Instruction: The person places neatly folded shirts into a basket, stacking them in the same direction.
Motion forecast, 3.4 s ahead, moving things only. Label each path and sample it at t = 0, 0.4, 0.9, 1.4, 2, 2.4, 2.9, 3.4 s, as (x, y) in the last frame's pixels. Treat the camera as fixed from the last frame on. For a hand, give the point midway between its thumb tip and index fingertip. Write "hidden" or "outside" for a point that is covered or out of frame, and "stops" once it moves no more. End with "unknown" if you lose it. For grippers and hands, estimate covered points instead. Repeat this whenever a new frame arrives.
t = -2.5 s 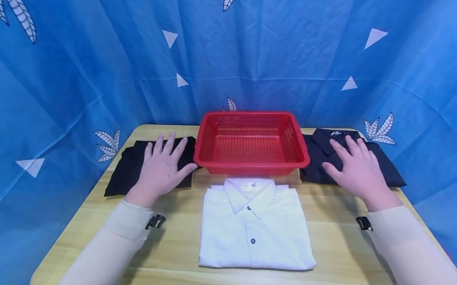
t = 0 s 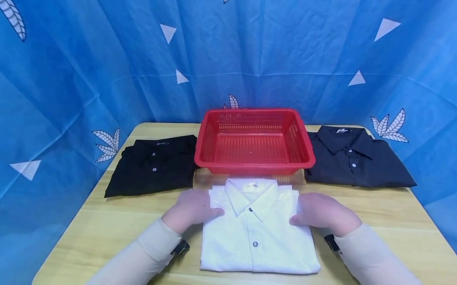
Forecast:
folded white shirt: (257, 227) (257, 227) (256, 227) (256, 227) (253, 224) (253, 223) (255, 221) (254, 216)
left hand: (212, 213) (212, 214) (214, 213) (216, 211) (217, 199) (218, 198) (214, 197) (210, 192)
right hand: (294, 219) (294, 219) (292, 218) (290, 220) (282, 210) (285, 211) (291, 212) (295, 205)

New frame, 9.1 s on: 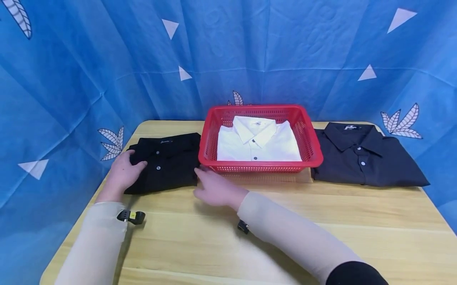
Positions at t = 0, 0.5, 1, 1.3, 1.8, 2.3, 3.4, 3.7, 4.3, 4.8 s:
folded black shirt: (159, 164) (157, 165) (156, 168) (153, 173) (149, 180) (149, 182) (149, 188) (144, 186) (145, 168) (188, 151)
left hand: (134, 155) (125, 162) (122, 169) (120, 173) (122, 178) (120, 174) (116, 175) (110, 168) (106, 149) (143, 130)
right hand: (191, 179) (185, 170) (183, 171) (186, 169) (182, 176) (180, 174) (181, 169) (177, 165) (188, 145) (224, 128)

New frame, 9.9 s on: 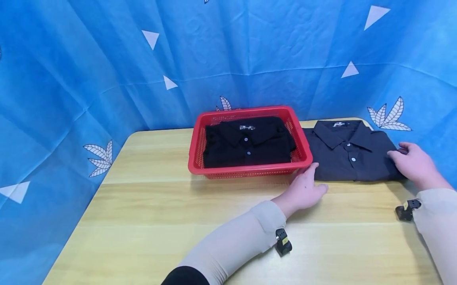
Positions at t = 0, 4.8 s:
folded dark gray shirt: (356, 153) (370, 159)
left hand: (322, 173) (315, 145)

